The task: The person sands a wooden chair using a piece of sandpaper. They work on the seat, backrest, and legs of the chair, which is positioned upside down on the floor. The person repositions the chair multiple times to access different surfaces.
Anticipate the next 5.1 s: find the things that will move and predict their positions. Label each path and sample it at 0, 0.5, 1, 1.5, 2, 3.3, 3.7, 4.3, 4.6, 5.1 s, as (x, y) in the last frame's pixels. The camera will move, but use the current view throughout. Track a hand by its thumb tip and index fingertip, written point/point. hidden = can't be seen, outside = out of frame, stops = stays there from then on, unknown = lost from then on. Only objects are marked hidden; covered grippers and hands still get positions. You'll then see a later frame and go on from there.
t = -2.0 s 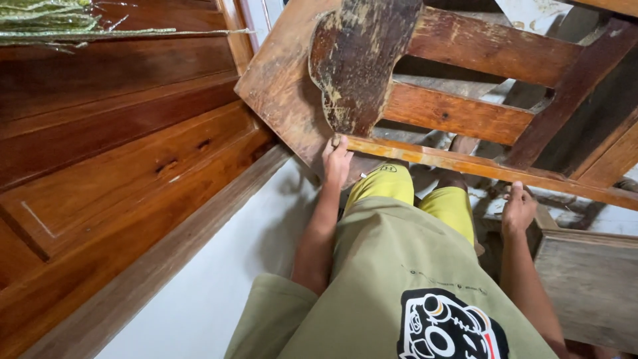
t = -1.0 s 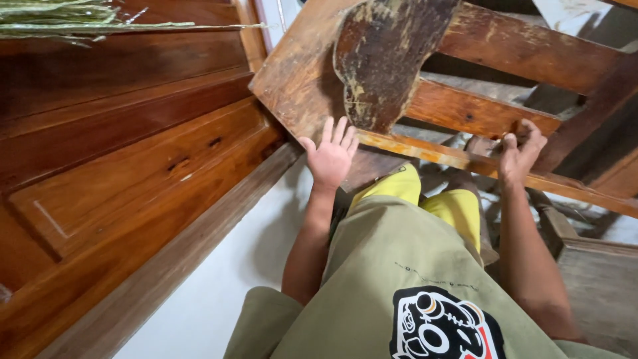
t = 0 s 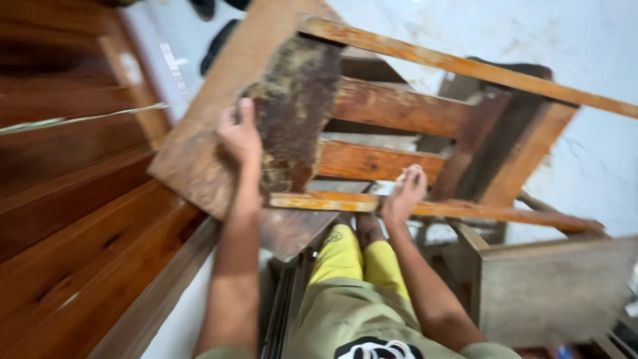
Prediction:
varnished wooden chair: (471, 140) (471, 139) (465, 138) (449, 134) (445, 136) (449, 133) (456, 135) (458, 131) (468, 133) (463, 125)
small folded sandpaper piece: (407, 175) (318, 153) (419, 174) (426, 167) (435, 156) (447, 146) (447, 157) (446, 153) (459, 155) (464, 140)
left hand: (247, 100)/(242, 108) (232, 101)/(229, 109) (228, 106)/(223, 99) (374, 149)/(383, 123) (368, 148)/(379, 125) (371, 148)/(384, 124) (378, 146)/(392, 122) (376, 143)/(376, 135) (391, 137)/(378, 132) (376, 185)/(378, 170)
right hand: (404, 183)/(415, 181) (306, 178)/(321, 155) (424, 187)/(418, 171) (415, 183)/(426, 168) (413, 163)/(437, 156) (442, 153)/(450, 144) (456, 163)/(458, 156) (459, 153)/(457, 145) (467, 155)/(465, 146) (482, 140)/(486, 129)

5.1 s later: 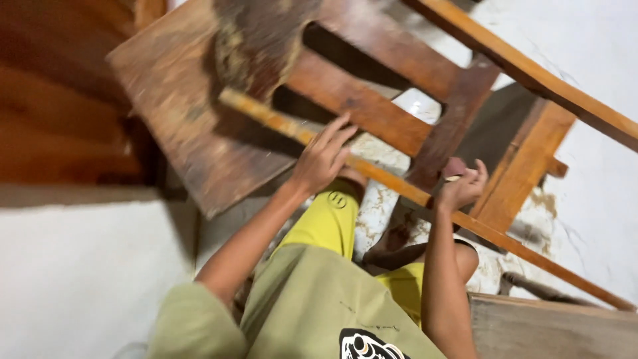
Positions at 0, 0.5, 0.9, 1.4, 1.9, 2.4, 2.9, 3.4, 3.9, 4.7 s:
varnished wooden chair: (455, 122) (481, 104) (491, 99) (465, 145) (471, 137) (481, 116) (473, 125) (476, 126) (475, 131) (470, 132)
small folded sandpaper piece: (454, 171) (446, 164) (430, 179) (309, 262) (219, 324) (242, 339) stops
torn maroon and tan sandpaper piece: hidden hidden hidden hidden (281, 295) (281, 295) (271, 288) (272, 279) (245, 284) (240, 287)
left hand: (348, 149)/(354, 129) (290, 221)/(297, 211) (439, 182)/(439, 170) (277, 208)/(269, 205) (270, 307)/(257, 296) (318, 295)/(315, 271) (285, 288)/(269, 270) (267, 290)/(276, 267) (250, 272)/(246, 268) (239, 278)/(235, 266)
right hand: (473, 174)/(478, 162) (474, 164)/(474, 153) (465, 171)/(467, 158) (474, 171)/(474, 176) (476, 172)/(480, 172) (468, 187)/(476, 171) (471, 201)/(476, 172) (469, 206)/(477, 177) stops

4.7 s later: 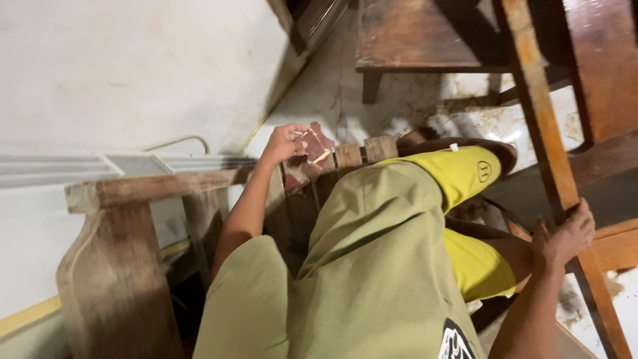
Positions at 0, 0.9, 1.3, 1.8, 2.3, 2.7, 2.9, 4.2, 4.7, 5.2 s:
varnished wooden chair: (603, 165) (633, 139) outside outside (622, 151) (621, 150) (619, 151) (599, 155) (594, 154) (591, 153)
torn maroon and tan sandpaper piece: (316, 145) (419, 89) (501, 99) (558, 159) (575, 177) (586, 162) (583, 160) outside hidden hidden
left hand: (307, 144)/(309, 132) (381, 117)/(380, 118) (419, 107)/(415, 126) (528, 170)/(545, 169) (530, 63)/(541, 52) (492, 63)/(466, 53) (494, 67)/(457, 60) (467, 60)/(444, 59) (467, 56)/(444, 55) (472, 56)/(447, 57)
right hand: (546, 224)/(582, 202) (532, 213)/(570, 195) (525, 204)/(563, 193) (519, 182)/(588, 174) (582, 183)/(589, 188) (587, 172)/(588, 178) (595, 162)/(585, 178) outside unknown

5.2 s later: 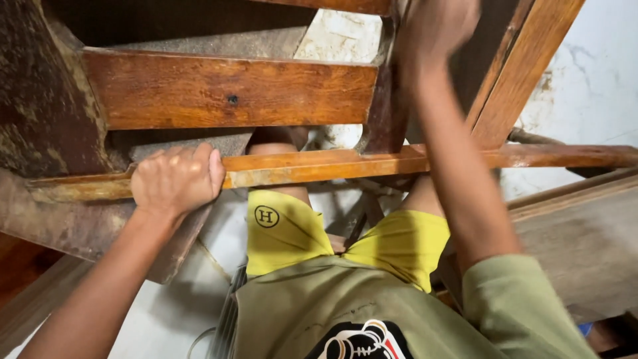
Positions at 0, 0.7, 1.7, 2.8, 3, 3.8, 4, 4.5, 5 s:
varnished wooden chair: (391, 42) (406, 32) (409, 25) (410, 35) (409, 33) (388, 46) (388, 50) (382, 51) (387, 46)
torn maroon and tan sandpaper piece: hidden (392, 85) (393, 117) (395, 82) (386, 118) (404, 58) (389, 115) (404, 25) hidden
left hand: (210, 149)/(200, 168) (213, 140)/(203, 158) (214, 129)/(216, 115) (255, 71)/(236, 49) (251, 73)/(228, 56) (249, 78)/(226, 59) (242, 81)/(221, 65) (245, 83)/(225, 64) (247, 77)/(228, 62)

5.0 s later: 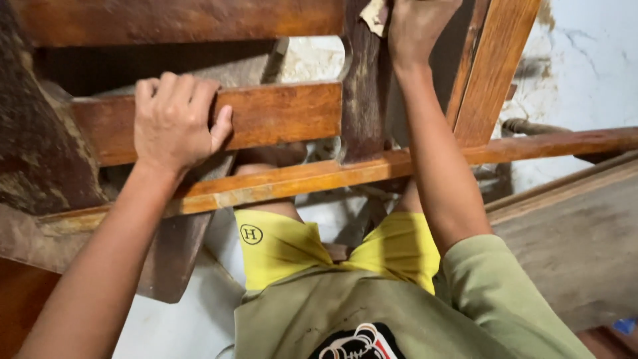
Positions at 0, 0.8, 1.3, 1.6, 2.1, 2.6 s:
torn maroon and tan sandpaper piece: hidden hidden (362, 46) (356, 37) outside (358, 2)

